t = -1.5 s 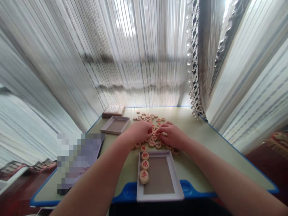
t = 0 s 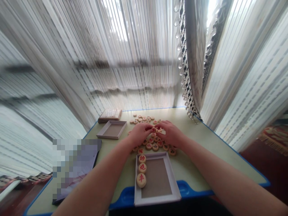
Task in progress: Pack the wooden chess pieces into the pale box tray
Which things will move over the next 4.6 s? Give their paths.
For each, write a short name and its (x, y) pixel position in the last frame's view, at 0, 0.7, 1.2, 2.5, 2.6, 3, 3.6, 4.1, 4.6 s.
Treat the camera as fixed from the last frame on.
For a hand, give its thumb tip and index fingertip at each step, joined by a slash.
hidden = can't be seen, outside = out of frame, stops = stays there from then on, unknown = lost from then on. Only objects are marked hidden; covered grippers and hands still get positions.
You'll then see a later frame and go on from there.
round wooden chess piece with red 车: hidden hidden hidden (161, 140) (162, 143) (160, 174) (156, 187) (149, 191) (145, 191)
left hand: (154, 130)/(156, 130) (156, 130)/(156, 128) (155, 131)/(156, 130) (135, 144)/(135, 149) (134, 149)/(136, 151) (140, 156)/(144, 154) (145, 157)/(142, 162) (144, 155)/(142, 161) (142, 153)/(141, 159)
right hand: (157, 133)/(154, 129) (156, 133)/(155, 129) (156, 134)/(155, 131) (156, 145)/(156, 142) (157, 150)/(157, 147) (157, 180)/(157, 174) (162, 188)/(159, 182) (153, 195)/(150, 193) (149, 193)/(150, 189)

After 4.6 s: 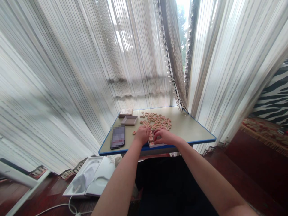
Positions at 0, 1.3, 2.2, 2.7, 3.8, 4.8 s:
right hand: (154, 143)/(155, 142) (155, 135)/(152, 136) (154, 136)/(152, 134) (153, 135)/(151, 133) (156, 130)/(153, 130) (163, 115)/(162, 115)

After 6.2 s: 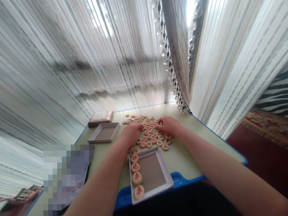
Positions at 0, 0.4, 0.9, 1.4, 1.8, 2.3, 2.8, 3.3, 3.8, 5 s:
left hand: (140, 128)/(143, 128) (138, 128)/(143, 126) (143, 131)/(149, 129) (140, 130)/(147, 123) (136, 127)/(142, 120) (138, 126)/(143, 122) (137, 124)/(142, 121) (151, 125)/(150, 127) (142, 129)/(141, 130) (143, 136)/(147, 134)
right hand: (156, 127)/(159, 125) (157, 125)/(156, 124) (154, 124)/(152, 121) (160, 121)/(160, 121) (158, 126)/(159, 125) (157, 127)/(158, 126) (157, 126)/(157, 124) (150, 127)/(147, 122) (147, 133)/(144, 133) (148, 142)/(145, 142)

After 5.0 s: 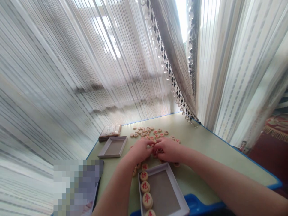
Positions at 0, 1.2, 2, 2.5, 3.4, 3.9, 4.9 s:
round wooden chess piece with red 馬: hidden (160, 146) (161, 209) outside (155, 215) outside outside
left hand: (153, 149)/(156, 147) (146, 143)/(150, 142) (142, 171)/(144, 165) (142, 171)/(145, 175) (146, 169)/(147, 173) (145, 168)/(146, 173) (143, 136)/(146, 136)
right hand: (157, 155)/(155, 156) (158, 151)/(156, 149) outside/(159, 212) outside outside outside (151, 150)/(146, 151)

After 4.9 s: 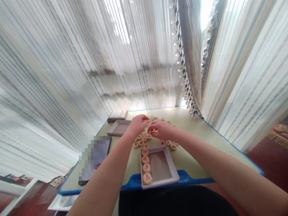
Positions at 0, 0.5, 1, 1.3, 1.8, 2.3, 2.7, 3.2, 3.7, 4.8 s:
round wooden chess piece with red character: (146, 146) (146, 146) (146, 146) (146, 146) (151, 143) (156, 139) (155, 140) (155, 140) (152, 153) (151, 152)
left hand: (146, 122)/(149, 122) (145, 132)/(149, 133) (147, 131)/(150, 130) (150, 130)/(151, 131) (148, 128)/(148, 132) (148, 128)/(149, 131) (149, 129)/(150, 131) (149, 129)/(150, 132) (147, 127)/(149, 128) (140, 137)/(140, 142)
right hand: (152, 134)/(148, 134) (156, 134)/(154, 134) (157, 133)/(155, 132) (158, 130)/(156, 131) (158, 139)/(150, 144) (156, 140)/(156, 140) (157, 140)/(155, 141) (156, 140)/(155, 138) (155, 156)/(154, 152) (154, 156)/(154, 154)

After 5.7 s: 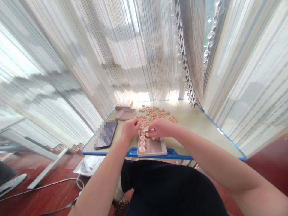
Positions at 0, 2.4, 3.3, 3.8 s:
left hand: (139, 122)/(139, 126) (146, 103)/(151, 110) (142, 104)/(148, 109) (147, 106)/(147, 108)
right hand: (149, 135)/(150, 133) (163, 109)/(164, 105) (159, 113)/(159, 112) (167, 112)/(163, 109)

